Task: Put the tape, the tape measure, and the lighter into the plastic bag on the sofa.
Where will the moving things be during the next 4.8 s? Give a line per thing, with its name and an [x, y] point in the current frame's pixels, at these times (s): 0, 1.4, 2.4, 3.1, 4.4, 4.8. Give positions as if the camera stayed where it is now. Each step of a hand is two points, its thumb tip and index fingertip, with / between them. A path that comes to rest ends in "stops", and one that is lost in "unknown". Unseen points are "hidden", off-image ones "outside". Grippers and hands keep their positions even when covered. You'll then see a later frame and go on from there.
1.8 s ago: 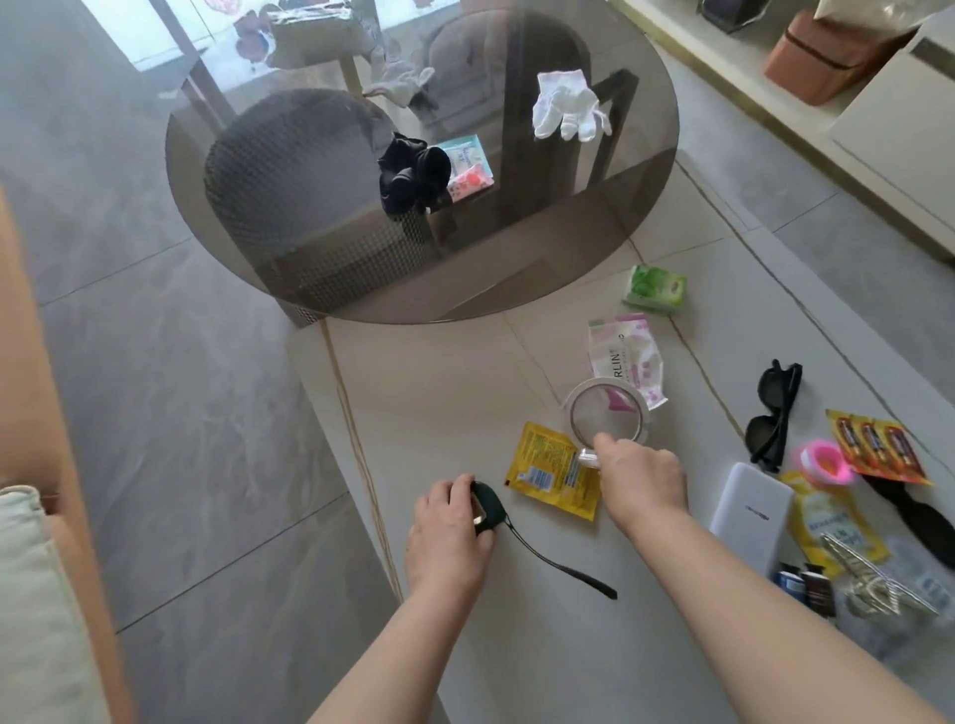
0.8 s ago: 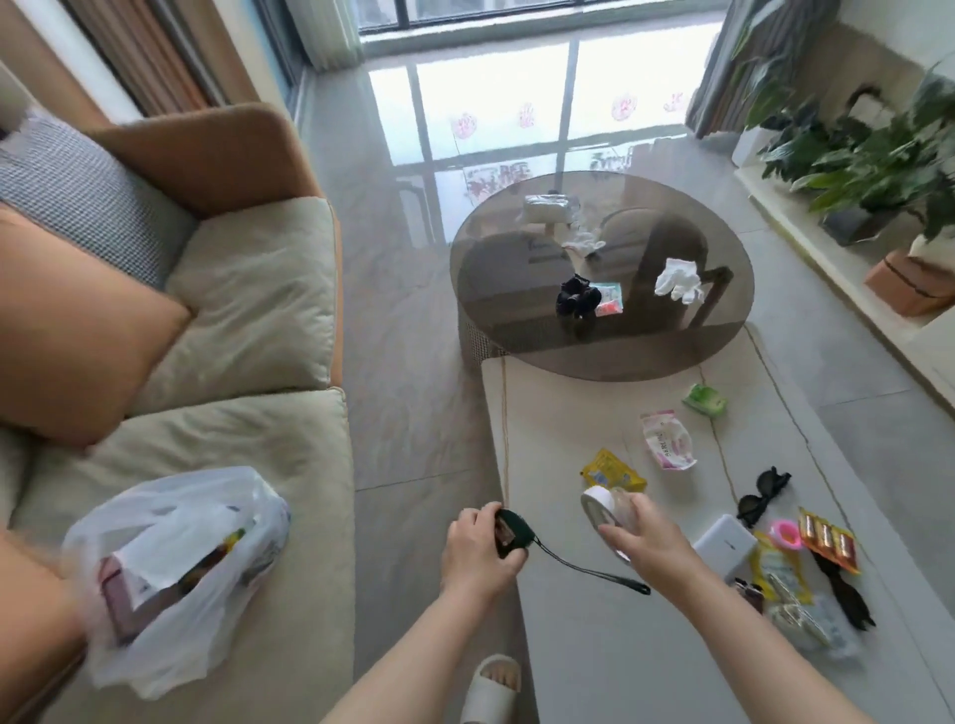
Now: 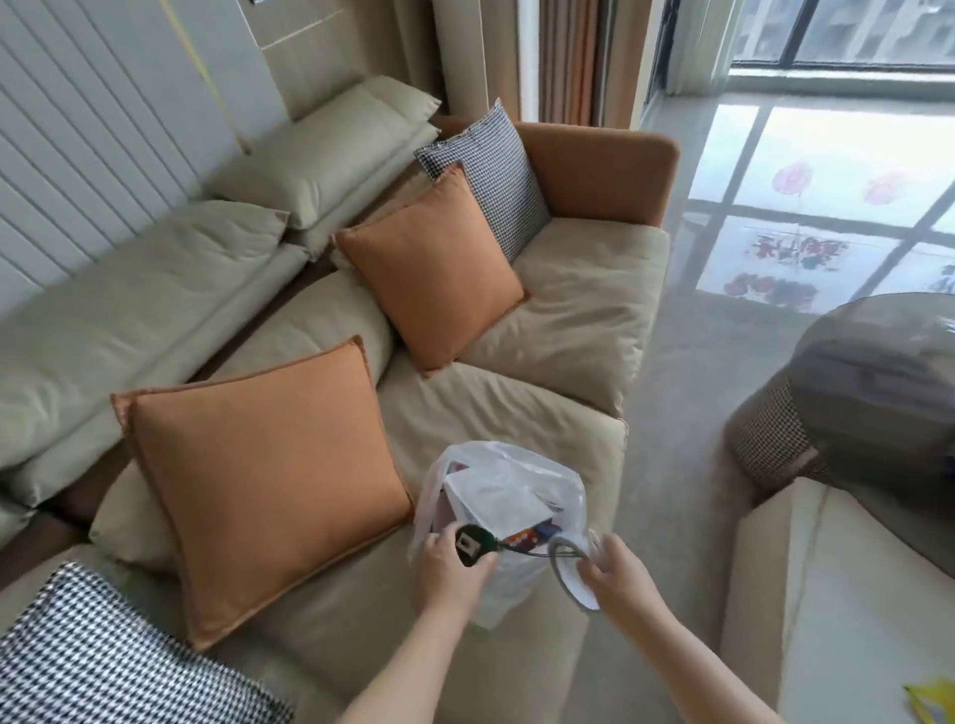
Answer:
dark green tape measure: [475, 543] [460, 463] stops
white tape roll: [575, 570] [486, 482] stops
blue lighter: outside outside outside outside [799, 717] [542, 584]
floral patterned lighter: outside outside outside outside outside [626, 633]
left hand: [497, 553]/[467, 529] [641, 604]/[633, 592] outside outside outside [535, 603]/[535, 632]
right hand: [588, 563]/[598, 566] [696, 631]/[695, 614] outside outside outside [645, 660]/[663, 696]

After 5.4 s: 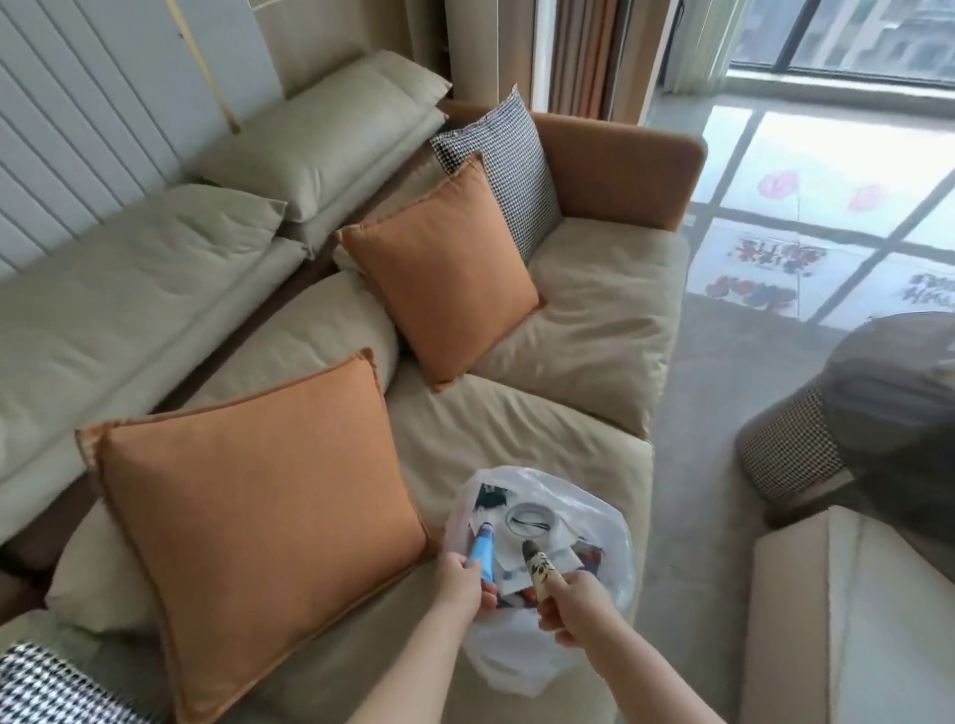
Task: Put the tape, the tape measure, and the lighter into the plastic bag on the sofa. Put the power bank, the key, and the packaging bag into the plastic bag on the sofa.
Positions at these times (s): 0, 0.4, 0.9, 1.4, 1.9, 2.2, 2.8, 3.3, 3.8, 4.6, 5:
blue lighter: [482, 554] [486, 517] stops
floral patterned lighter: [542, 572] [531, 524] stops
white power bank: outside outside outside outside outside outside outside outside outside [772, 693] [549, 585]
gold metal key-like clip: outside outside outside outside outside outside outside outside outside outside [618, 591]
left hand: [466, 569]/[476, 572] [497, 553]/[506, 546] [649, 682]/[653, 688] outside outside outside outside outside outside [765, 686]/[763, 710] [537, 586]/[537, 600]
right hand: [551, 573]/[543, 595] [568, 588]/[550, 588] [744, 711]/[730, 712] outside outside outside outside outside outside outside [621, 594]/[620, 614]

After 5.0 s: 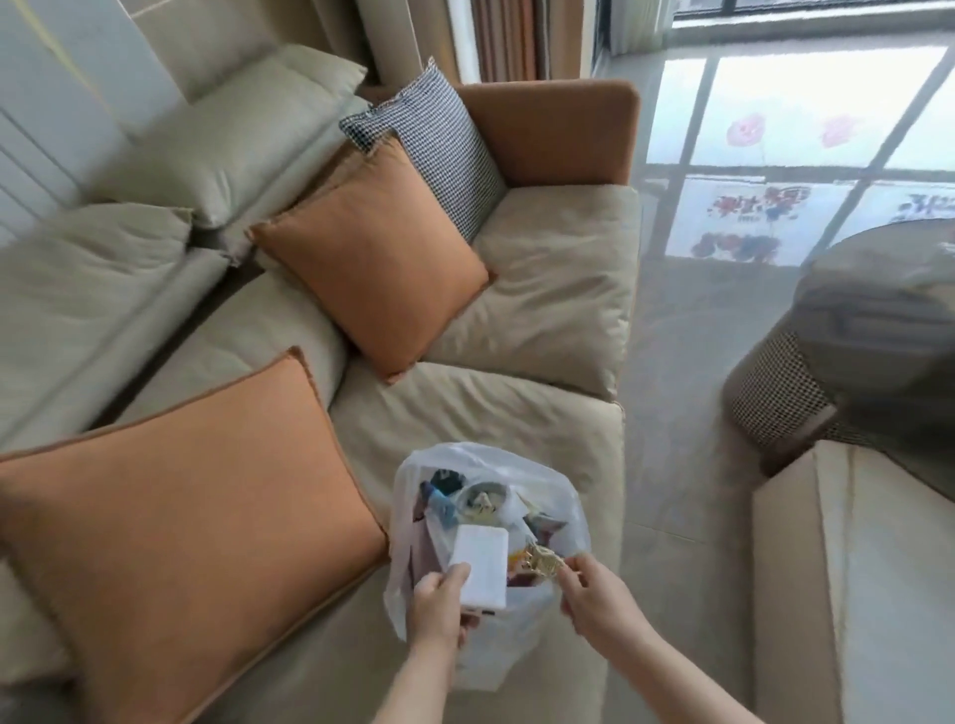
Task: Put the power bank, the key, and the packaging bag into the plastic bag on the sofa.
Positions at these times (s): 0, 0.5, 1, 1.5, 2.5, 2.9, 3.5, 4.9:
white power bank: [479, 567] [433, 492] [434, 467] hidden hidden hidden hidden hidden
gold metal key-like clip: [543, 561] [479, 495] [452, 460] stops
left hand: [466, 570]/[470, 585] [429, 499]/[435, 506] [481, 508]/[482, 506] [700, 654]/[693, 655] outside outside outside outside
right hand: [556, 564]/[555, 586] [484, 503]/[482, 495] [525, 529]/[518, 520] [761, 661]/[760, 657] outside outside outside outside

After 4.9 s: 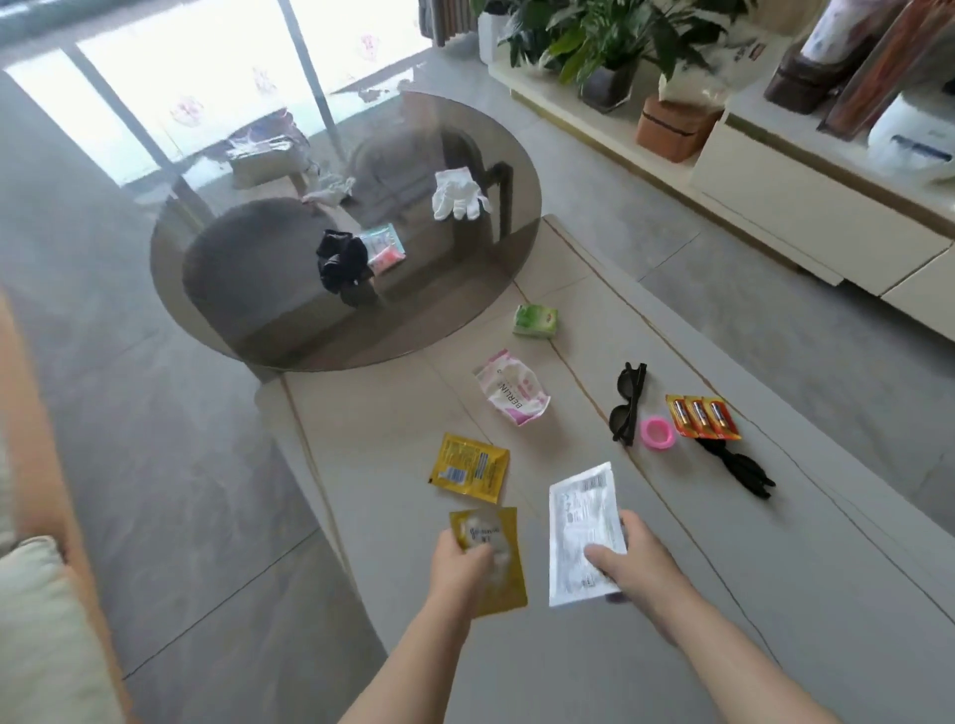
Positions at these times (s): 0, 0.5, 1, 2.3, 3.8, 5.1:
yellow sachet with white label: [489, 558] [143, 690] outside outside outside outside
silver packaging bag: [585, 534] [219, 661] outside outside outside hidden
left hand: [487, 557]/[484, 537] outside/[82, 718] outside outside outside [449, 463]/[450, 450]
right hand: [589, 546]/[591, 519] outside/[206, 656] outside outside outside [531, 439]/[552, 432]

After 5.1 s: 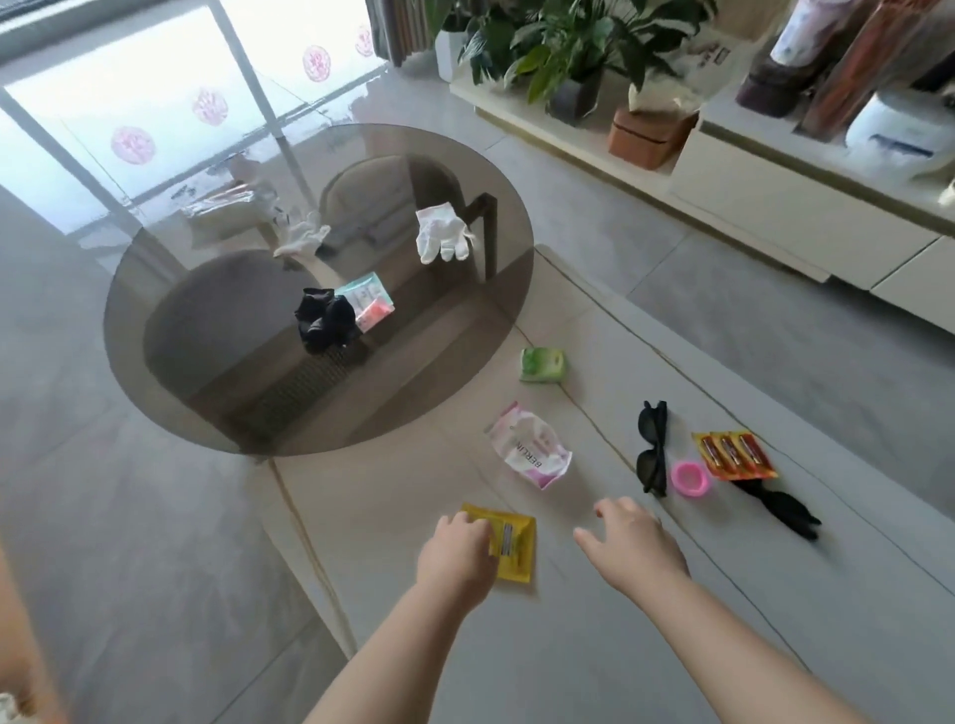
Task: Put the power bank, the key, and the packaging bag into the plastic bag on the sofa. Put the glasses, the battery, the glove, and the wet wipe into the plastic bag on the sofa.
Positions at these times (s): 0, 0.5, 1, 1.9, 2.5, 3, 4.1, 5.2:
golden yellow sachet: [503, 545] [511, 536] [481, 523] hidden hidden hidden hidden hidden
pink and white wet wipe pack: [530, 445] [524, 436] [543, 453] outside hidden hidden hidden hidden
left hand: [489, 549]/[487, 529] [482, 530]/[491, 489] [463, 520]/[452, 518] unknown
right hand: [579, 519]/[595, 503] [528, 458]/[558, 432] [555, 466]/[563, 467] unknown

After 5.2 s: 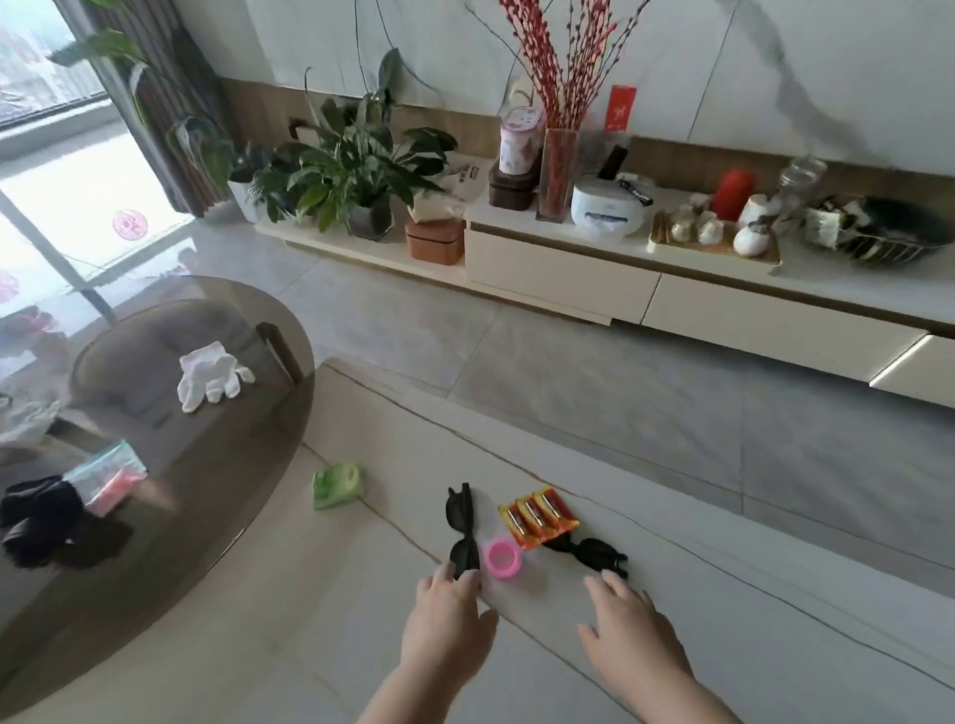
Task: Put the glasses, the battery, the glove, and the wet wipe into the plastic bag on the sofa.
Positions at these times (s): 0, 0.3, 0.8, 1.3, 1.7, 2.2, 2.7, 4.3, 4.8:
black sunglasses: [463, 530] [463, 530] [462, 533] [464, 517] [467, 517] [456, 563] [419, 621] hidden hidden
black glasses: [588, 552] [588, 552] [568, 574] [562, 549] [525, 517] [526, 562] [493, 589] hidden hidden
small pink tape ring: [503, 558] [503, 558] [515, 578] [492, 580] [473, 582] [450, 585] [409, 638] hidden hidden
red and yellow battery pack: [539, 517] [539, 517] [539, 517] [539, 517] [532, 516] [534, 559] [485, 621] hidden hidden
left hand: [493, 595]/[486, 561] [518, 570]/[510, 532] [523, 575]/[506, 537] [479, 554]/[468, 542] [475, 545]/[456, 528] [443, 599]/[447, 585] [426, 660]/[385, 603] unknown
right hand: [581, 606]/[581, 564] [576, 565]/[588, 521] [592, 598]/[587, 579] [565, 556]/[579, 537] [522, 531]/[556, 490] [526, 581]/[560, 540] [488, 626]/[513, 593] unknown

